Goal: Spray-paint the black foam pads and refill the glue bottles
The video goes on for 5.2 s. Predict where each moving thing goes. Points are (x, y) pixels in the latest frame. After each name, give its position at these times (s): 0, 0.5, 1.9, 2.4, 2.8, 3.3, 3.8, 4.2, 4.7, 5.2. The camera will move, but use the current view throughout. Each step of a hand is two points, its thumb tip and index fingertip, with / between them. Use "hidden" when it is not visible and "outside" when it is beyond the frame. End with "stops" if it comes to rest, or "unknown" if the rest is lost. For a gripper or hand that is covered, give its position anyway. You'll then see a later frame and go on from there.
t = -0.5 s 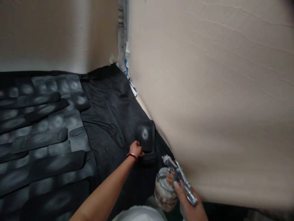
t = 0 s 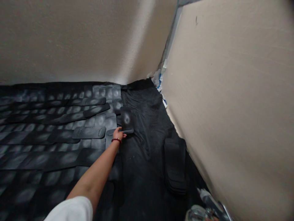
black foam pad: (175, 160) (175, 160) (175, 157) (160, 150) (125, 138) stops
black foam pad: hidden hidden hidden (177, 165) (177, 165) (177, 162) (177, 162) (177, 162) (178, 163) (160, 166)
left hand: (123, 133)/(122, 129) (131, 138)/(131, 139) (171, 173)/(170, 173) (154, 167)/(153, 158) (122, 151)/(118, 148) (175, 179)/(170, 179) (173, 182)/(171, 182) (171, 182)/(171, 183) (172, 182)/(172, 183) (154, 185)/(153, 176)

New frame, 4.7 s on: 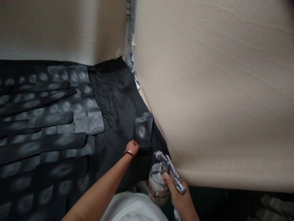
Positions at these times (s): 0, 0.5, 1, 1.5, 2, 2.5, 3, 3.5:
metal spray gun with cup: (165, 176) (164, 179) (161, 175) (162, 175) (164, 180) (167, 179) (170, 184) (167, 183)
black foam pad: (142, 131) (127, 135) (100, 147) (100, 143) stops
black foam pad: hidden (140, 135) (140, 135) (141, 133) (142, 133) (142, 133) (132, 146) (102, 170)
left hand: (137, 146)/(136, 147) (121, 151)/(121, 145) (94, 161)/(91, 160) (140, 148)/(137, 147) (139, 148)/(136, 148) (139, 148)/(137, 148) (124, 170)/(122, 161) unknown
right hand: (166, 175)/(163, 172) (166, 180)/(164, 177) (164, 177)/(161, 173) (164, 174)/(161, 174) (165, 179)/(163, 178) (168, 178)/(165, 176) (174, 184)/(171, 179) (169, 183)/(165, 179)

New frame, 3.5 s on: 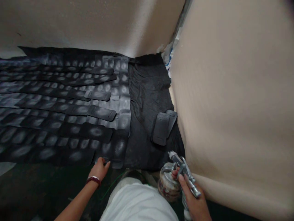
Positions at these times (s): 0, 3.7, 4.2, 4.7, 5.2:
metal spray gun with cup: (176, 176) (180, 158) (183, 172) (182, 168) (180, 168)
right hand: (180, 177)/(176, 172) (184, 162)/(180, 160) (184, 172)/(180, 169) (185, 168)/(181, 167) (182, 168)/(178, 166)

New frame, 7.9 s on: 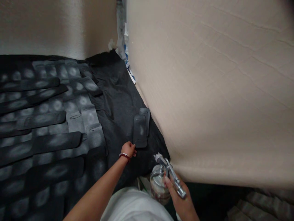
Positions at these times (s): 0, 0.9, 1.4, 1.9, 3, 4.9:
metal spray gun with cup: (165, 179) hidden hidden hidden outside hidden
black foam pad: (140, 131) (131, 124) (98, 100) stops
black foam pad: hidden (140, 132) (140, 132) (148, 125) (145, 150) (109, 118)
left hand: (135, 145)/(133, 147) (122, 135)/(120, 132) (109, 117)/(108, 117) (146, 125)/(141, 121) (136, 169)/(134, 170) (104, 132)/(101, 128)

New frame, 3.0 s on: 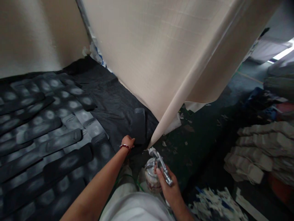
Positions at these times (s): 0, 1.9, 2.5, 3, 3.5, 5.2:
metal spray gun with cup: (156, 169) hidden (143, 163) (145, 164) (149, 165) hidden
black foam pad: (139, 126) (101, 114) (99, 114) stops
black foam pad: hidden (137, 125) (137, 121) (139, 122) (139, 122) (81, 77)
left hand: (134, 139)/(132, 140) (99, 122)/(96, 120) (133, 132)/(130, 133) (134, 131)/(133, 129) (133, 131)/(132, 131) (114, 113)/(115, 113)

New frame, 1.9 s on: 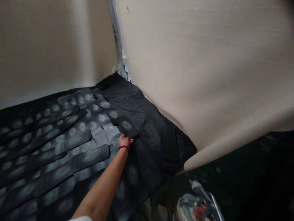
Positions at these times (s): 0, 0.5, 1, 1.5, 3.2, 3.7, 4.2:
metal spray gun with cup: hidden (202, 217) (206, 219) outside hidden (198, 200) (204, 205)
black foam pad: (169, 146) (169, 141) (170, 142) (170, 141) (112, 91) stops
left hand: (128, 138)/(125, 135) (166, 155)/(162, 156) (167, 153)/(164, 150) (165, 153)/(164, 152) (144, 130)/(144, 129) (167, 153)/(164, 151) (165, 154)/(164, 154)

